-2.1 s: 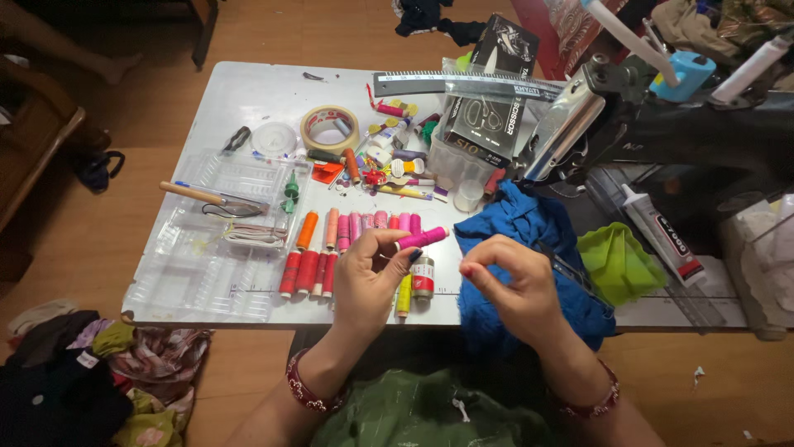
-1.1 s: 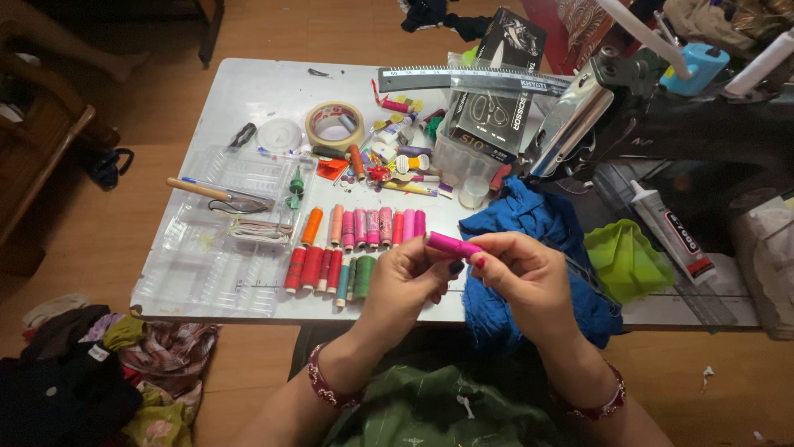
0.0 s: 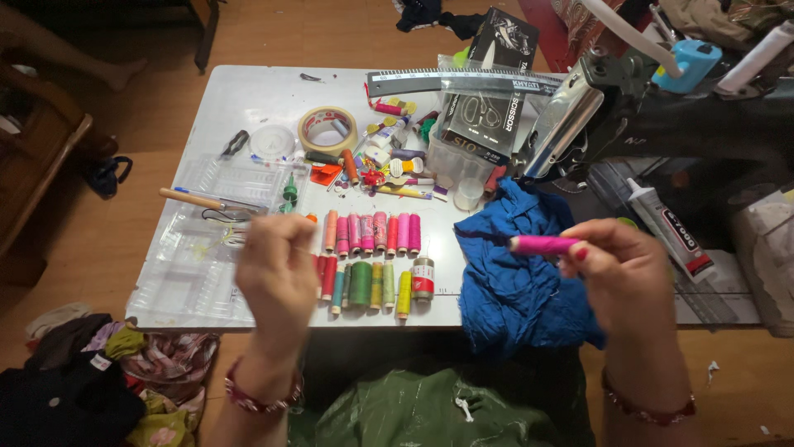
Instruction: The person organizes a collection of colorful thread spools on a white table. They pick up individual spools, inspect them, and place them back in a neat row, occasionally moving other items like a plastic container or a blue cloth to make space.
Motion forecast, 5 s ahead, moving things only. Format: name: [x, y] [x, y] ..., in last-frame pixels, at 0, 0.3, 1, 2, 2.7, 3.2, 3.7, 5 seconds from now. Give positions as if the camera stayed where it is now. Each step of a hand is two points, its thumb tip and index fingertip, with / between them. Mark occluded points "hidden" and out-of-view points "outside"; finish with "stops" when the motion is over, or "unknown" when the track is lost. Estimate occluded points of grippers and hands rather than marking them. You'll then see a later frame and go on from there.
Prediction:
slim magenta thread spool: [543, 246] [566, 236] [552, 228] [518, 255] [509, 228] [513, 237] [525, 252] [470, 193]
metal thread snips: [569, 269] [569, 269] [569, 269] hidden hidden hidden hidden [555, 259]
left hand: [308, 225]/[303, 227] [272, 199]/[259, 170] [261, 182]/[262, 184] [467, 243]/[477, 232] [481, 252]/[490, 239] [482, 252]/[490, 245] [479, 259]/[490, 250] [464, 205]/[467, 189]
right hand: [580, 250]/[569, 237] [598, 242]/[590, 230] [582, 237]/[577, 225] [548, 252]/[528, 252] [530, 241]/[524, 227] [533, 249]/[527, 239] [549, 248]/[533, 247] [551, 272]/[549, 237]

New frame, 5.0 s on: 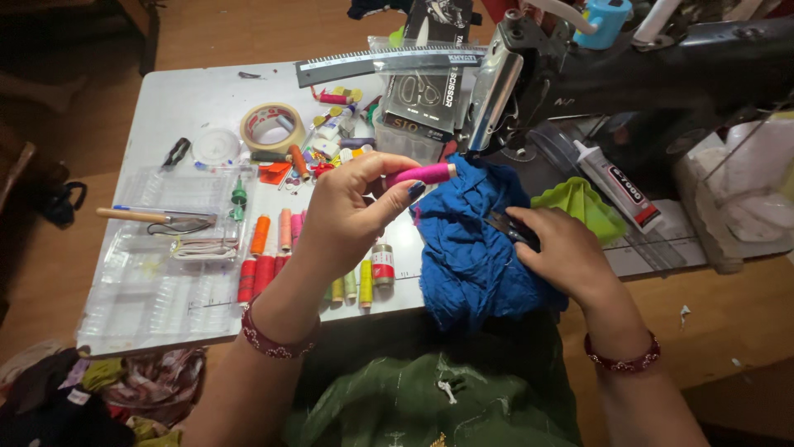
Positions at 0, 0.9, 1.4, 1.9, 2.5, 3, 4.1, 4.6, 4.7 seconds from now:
slim magenta thread spool: [421, 175] [425, 177] [430, 182] [431, 187] stops
metal thread snips: [519, 232] [464, 203] [446, 209] [443, 210] [450, 215] [457, 219] [452, 207] stops
left hand: [415, 188]/[418, 171] [415, 190]/[421, 172] [422, 194]/[425, 176] [424, 198]/[427, 178] [420, 198]/[422, 183] [423, 203]/[427, 182] stops
right hand: [519, 246]/[513, 211] [459, 207]/[455, 186] [432, 221]/[453, 210] [430, 226]/[450, 213] [438, 227]/[454, 215] [440, 239]/[465, 212] [441, 217]/[462, 215] stops

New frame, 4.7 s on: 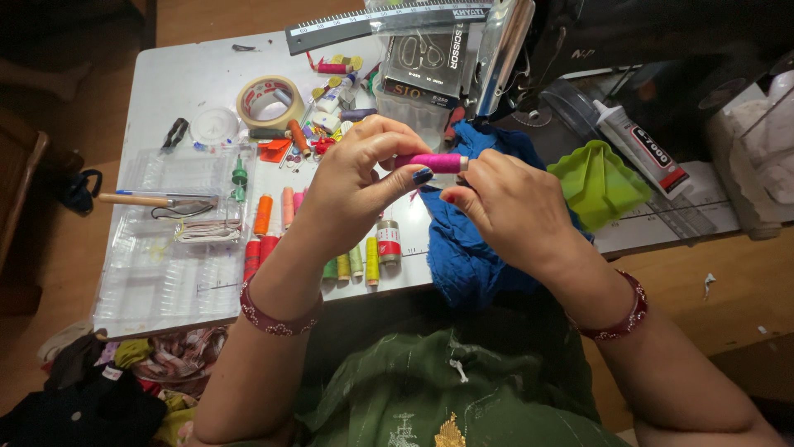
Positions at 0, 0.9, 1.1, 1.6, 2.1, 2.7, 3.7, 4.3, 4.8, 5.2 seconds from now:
slim magenta thread spool: [434, 163] [437, 167] [436, 166] [437, 167] [435, 167] [438, 169] [439, 171] [439, 173] [439, 175] [417, 145]
metal thread snips: [454, 181] [460, 187] [462, 188] [469, 187] [460, 189] [453, 187] [450, 191] [449, 191] [451, 193] [479, 184]
left hand: [424, 174]/[428, 155] [428, 178]/[427, 159] [427, 178]/[425, 157] [428, 179]/[427, 159] [426, 179]/[427, 158] [428, 179]/[427, 160] [430, 181]/[430, 164] [431, 183]/[430, 167] [432, 184]/[431, 166] [404, 156]/[414, 149]
right hand: [443, 195]/[469, 188] [440, 206]/[474, 186] [447, 205]/[477, 186] [468, 191]/[490, 202] [451, 202]/[484, 199] [440, 203]/[470, 194] [435, 210]/[455, 187] [435, 207]/[445, 184] [435, 212]/[447, 187] [459, 193]/[480, 184]

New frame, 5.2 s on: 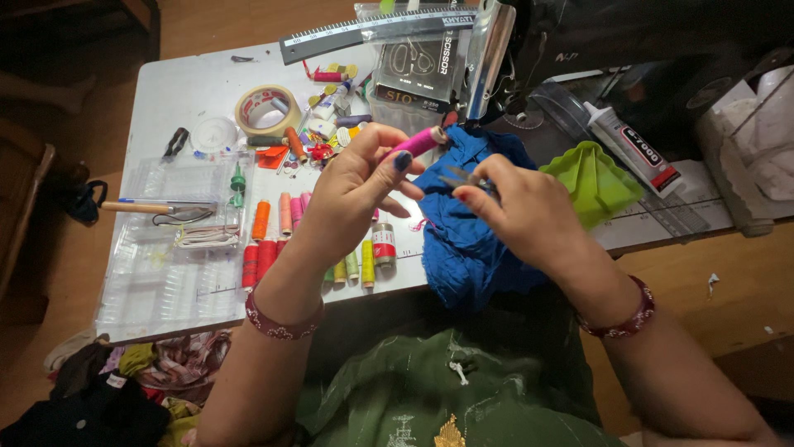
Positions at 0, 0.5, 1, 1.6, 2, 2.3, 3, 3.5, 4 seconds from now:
slim magenta thread spool: [416, 145] [409, 170] [379, 179] [448, 202] [488, 210] [484, 204] [387, 188] [498, 187] [552, 216]
metal thread snips: [478, 184] [485, 196] [528, 204] stops
left hand: [403, 156]/[413, 149] [405, 182]/[412, 166] [381, 197]/[376, 179] [437, 219]/[440, 194] [474, 224]/[480, 200] [474, 216]/[478, 203] [383, 201]/[382, 187] [483, 200]/[494, 182] [542, 226]/[545, 207]
right hand: [458, 193]/[479, 184] [470, 208]/[487, 187] [408, 218]/[418, 217] outside outside [774, 262]/[775, 248] [437, 206]/[445, 205] outside outside

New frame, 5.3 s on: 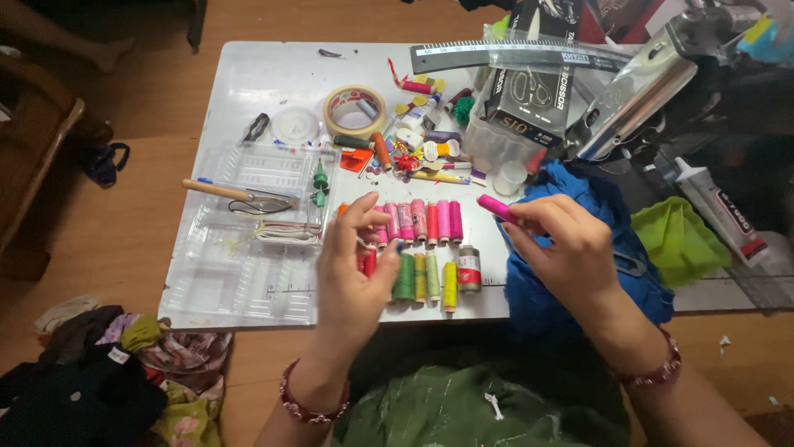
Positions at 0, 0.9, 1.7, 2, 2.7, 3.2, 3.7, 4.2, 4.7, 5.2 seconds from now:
slim magenta thread spool: [500, 209] [492, 211] [473, 209] [469, 213] stops
thicker magenta thread spool: [455, 221] [454, 226] [481, 205] [459, 229] [516, 247] [592, 228] [591, 219] [556, 291] [562, 291] [493, 219]
left hand: [394, 249]/[377, 200] [451, 236]/[462, 208] [469, 243]/[491, 154] [450, 273]/[459, 177] [524, 282]/[532, 205] [575, 283]/[567, 227] [571, 298]/[587, 287] [546, 256]/[546, 259] [551, 262]/[549, 261] [425, 236]/[425, 228]
right hand: [509, 226]/[514, 211] [494, 227]/[504, 219] [474, 227]/[472, 218] [478, 231]/[469, 222] [526, 267]/[538, 233] [622, 224]/[597, 200] [618, 230]/[614, 212] [572, 290]/[565, 276] [577, 291]/[571, 278] [496, 234]/[492, 217]

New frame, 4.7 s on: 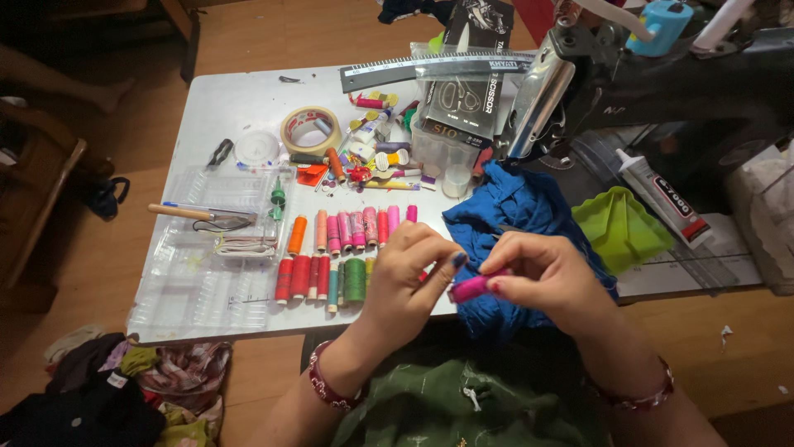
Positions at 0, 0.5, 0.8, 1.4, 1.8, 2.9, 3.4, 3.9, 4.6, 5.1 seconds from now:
thicker magenta thread spool: [478, 287] [420, 227] [422, 222] [414, 254] [403, 268] [417, 231] stops
left hand: [456, 261]/[455, 259] [337, 246]/[337, 239] [343, 256]/[340, 238] [417, 265]/[414, 243] [413, 275]/[412, 259] [386, 253]/[389, 234] [395, 258]/[390, 223] [396, 252]/[392, 228] [374, 240]/[368, 216] [332, 242]/[340, 223]
right hand: [492, 285]/[486, 274] [429, 240]/[422, 225] [438, 230]/[441, 218] [445, 261]/[428, 251] [436, 277]/[430, 262] [427, 231]/[423, 222] [431, 235]/[427, 219] [428, 244]/[423, 224] [430, 237]/[426, 220] [452, 201]/[444, 203]

